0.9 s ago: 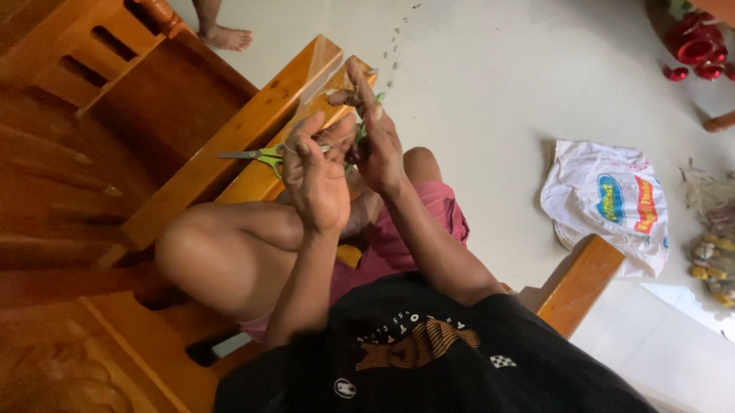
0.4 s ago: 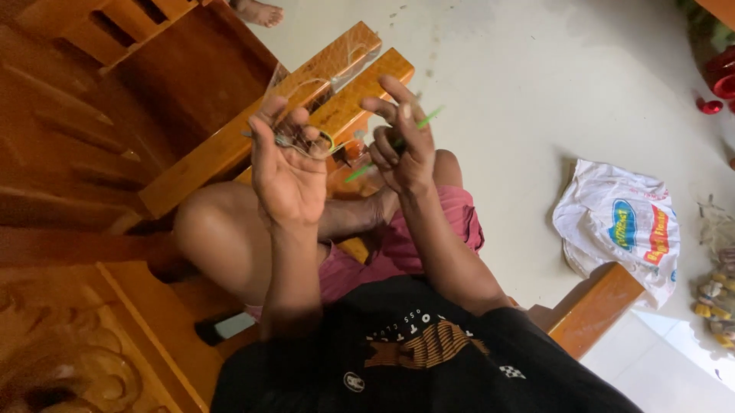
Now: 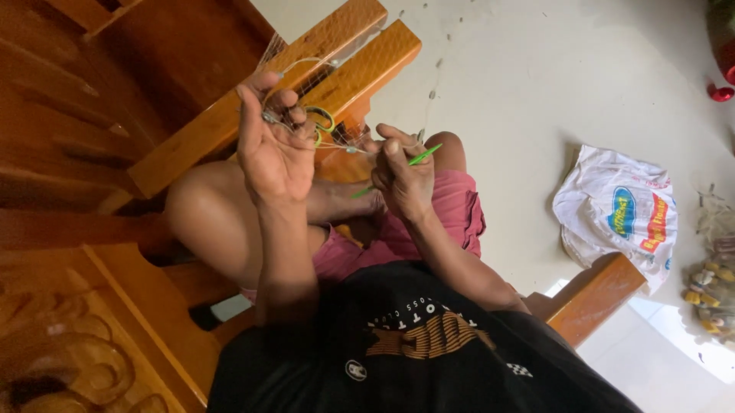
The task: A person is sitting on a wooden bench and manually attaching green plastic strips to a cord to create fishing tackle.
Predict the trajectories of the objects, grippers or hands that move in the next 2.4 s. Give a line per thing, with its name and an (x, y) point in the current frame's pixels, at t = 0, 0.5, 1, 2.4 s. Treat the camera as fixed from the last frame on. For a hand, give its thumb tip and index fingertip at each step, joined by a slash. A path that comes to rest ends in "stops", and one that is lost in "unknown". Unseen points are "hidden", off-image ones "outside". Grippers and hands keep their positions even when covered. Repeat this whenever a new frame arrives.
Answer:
green-handled scissors: (303, 120) (301, 122) (296, 123) (491, 163)
green plastic netting needle: (402, 170) (397, 169) (370, 137) (506, 193)
fishing net with weighted cord: (294, 94) (297, 95) (276, 84) (375, 67)
left hand: (244, 95)/(270, 82) (259, 105)/(272, 91) (235, 111)/(255, 98) (356, 66)/(373, 60)
right hand: (391, 143)/(380, 128) (379, 146)/(373, 133) (345, 133)/(338, 122) (466, 185)/(491, 159)

